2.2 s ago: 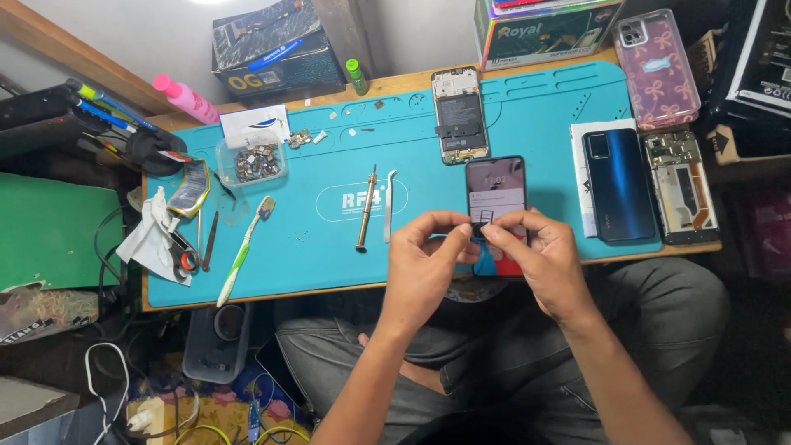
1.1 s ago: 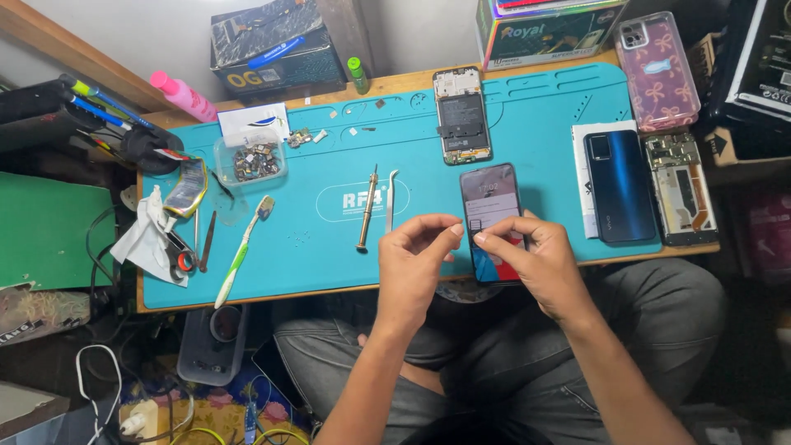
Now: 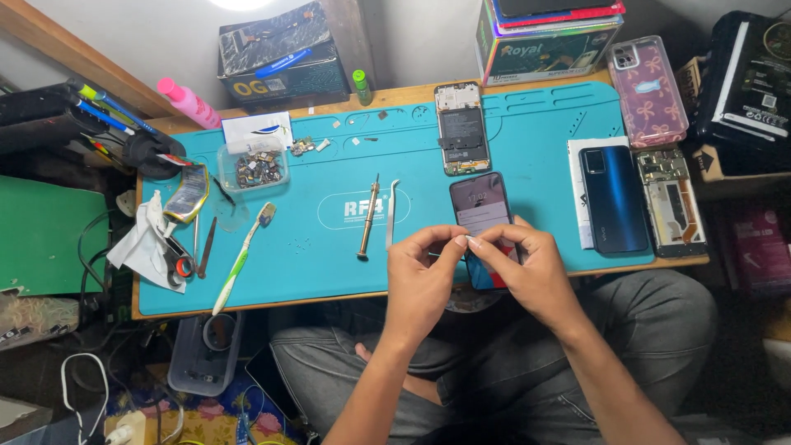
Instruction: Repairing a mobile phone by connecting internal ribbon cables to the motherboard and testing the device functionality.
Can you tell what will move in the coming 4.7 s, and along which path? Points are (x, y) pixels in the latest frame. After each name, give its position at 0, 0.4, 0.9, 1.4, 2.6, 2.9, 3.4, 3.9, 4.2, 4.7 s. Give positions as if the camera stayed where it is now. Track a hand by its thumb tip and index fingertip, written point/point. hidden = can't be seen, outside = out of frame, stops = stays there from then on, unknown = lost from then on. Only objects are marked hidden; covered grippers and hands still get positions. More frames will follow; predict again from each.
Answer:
smartphone with portrait wallpaper: (486, 229) (494, 221) (490, 245) (486, 246) (454, 206) (457, 198) (454, 217) (457, 209) stops
small SIM card tray: (467, 241) (474, 233) (439, 218) (438, 224) hidden hidden hidden hidden hidden hidden
left hand: (465, 242)/(467, 233) (462, 246)/(464, 240) (426, 226)/(434, 223) (427, 227)/(432, 220) (457, 245)/(422, 191) (424, 196)/(425, 196) (458, 225)/(412, 169) (456, 223)/(422, 177) (459, 226)/(426, 180) (457, 222)/(414, 173)
right hand: (472, 248)/(471, 251) (477, 242)/(477, 245) (493, 229)/(490, 178) (491, 242)/(493, 182) (500, 188)/(458, 175) (491, 190)/(460, 182) (487, 205)/(457, 205) (488, 196)/(460, 194) stops

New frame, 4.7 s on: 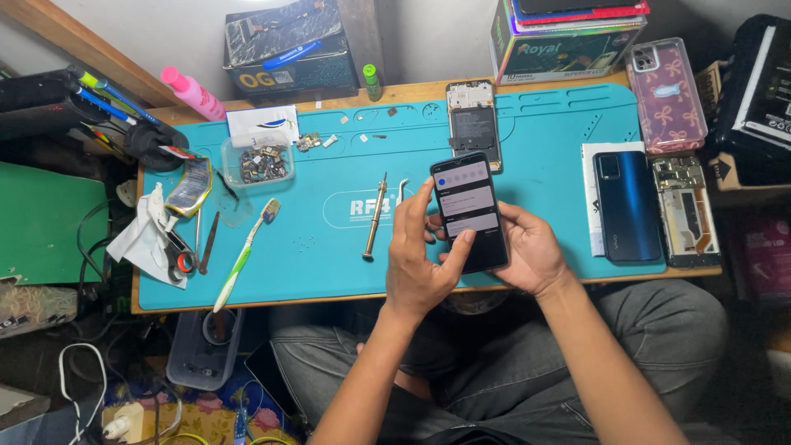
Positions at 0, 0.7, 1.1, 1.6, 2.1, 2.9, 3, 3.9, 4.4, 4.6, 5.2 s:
left hand: (472, 229)/(429, 178) (503, 266)/(498, 227) (495, 257)/(485, 213) (484, 242)/(447, 187) (487, 242)/(461, 196) (504, 257)/(491, 208) (505, 256)/(490, 208) (485, 240)/(442, 185) (480, 236)/(445, 188) (479, 236)/(445, 188) (485, 242)/(437, 186)

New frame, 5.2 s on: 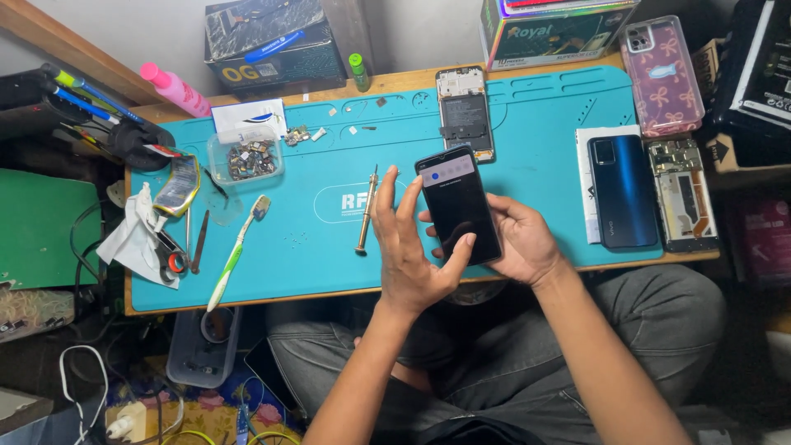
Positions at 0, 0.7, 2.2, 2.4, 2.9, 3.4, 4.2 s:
smartphone with portrait wallpaper: (459, 206) (453, 206) (222, 400) (237, 384) (223, 398) (227, 394) (624, 183)
left hand: (474, 233)/(422, 177) (417, 216)/(388, 183) outside outside outside outside (557, 284)/(554, 273)
right hand: (489, 187)/(456, 194) (485, 192)/(452, 191) (231, 385)/(222, 378) (238, 381)/(230, 359) (234, 397)/(217, 377) (243, 381)/(233, 379) (680, 179)/(650, 153)

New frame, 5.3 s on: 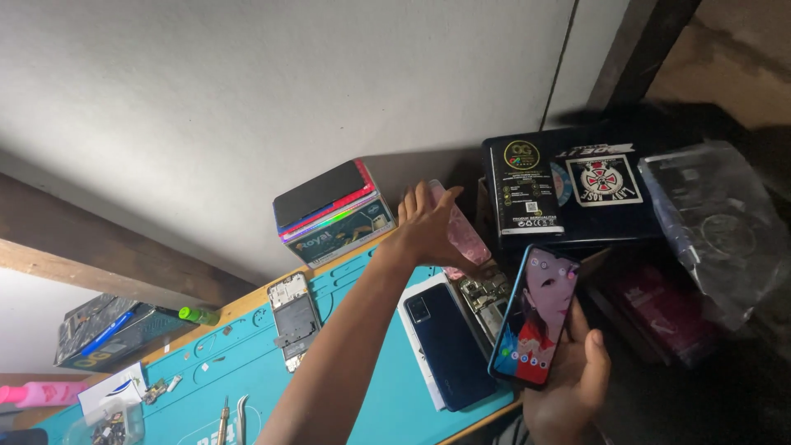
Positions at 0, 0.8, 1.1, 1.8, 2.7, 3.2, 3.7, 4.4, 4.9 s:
smartphone with portrait wallpaper: (534, 315) (535, 319) (491, 338) (563, 319) (442, 389) outside outside outside outside
pink bow-patterned phone case with silver inside: (457, 229) (428, 266) (366, 409) (371, 431) outside outside outside outside outside
gray printed phone case: hidden (458, 238) (458, 238) (458, 231) (446, 261) stops
left hand: (478, 281)/(459, 188) (450, 324)/(429, 214) outside/(382, 367) (475, 283)/(458, 200) outside/(334, 407) outside outside outside outside
right hand: (592, 336)/(556, 281) (594, 345)/(560, 281) (555, 345)/(504, 292) (610, 358)/(599, 286) (501, 395)/(467, 334) outside/(306, 435) outside outside/(293, 442) outside/(313, 429)

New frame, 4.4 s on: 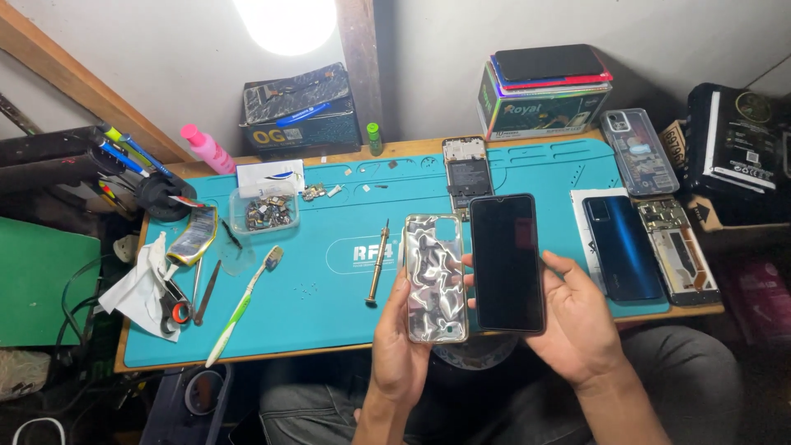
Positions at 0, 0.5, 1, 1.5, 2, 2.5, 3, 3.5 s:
smartphone with portrait wallpaper: (507, 263) (511, 270) (503, 277) (554, 264) (539, 271) (521, 266) stops
pink bow-patterned phone case with silver inside: (435, 279) (444, 275) (442, 274) (447, 285) (454, 286) (402, 280) (414, 284) (436, 250)
green and white toothbrush: (242, 307) (242, 307) (242, 307) (242, 307) (242, 307) (242, 307) (242, 307) (291, 300)
left hand: (405, 280)/(430, 240) (459, 310)/(430, 252) (425, 286)/(442, 261) (456, 294)/(440, 272) (426, 294)/(449, 276) (380, 291)/(389, 260) (263, 300)/(248, 287) (287, 320)/(276, 299)
right hand: (547, 257)/(488, 241) (552, 263)/(508, 238) (550, 268)/(513, 245) (593, 259)/(582, 238) (543, 264)/(563, 238) (525, 266)/(568, 232) (420, 277)/(404, 261) (466, 218)/(418, 213)

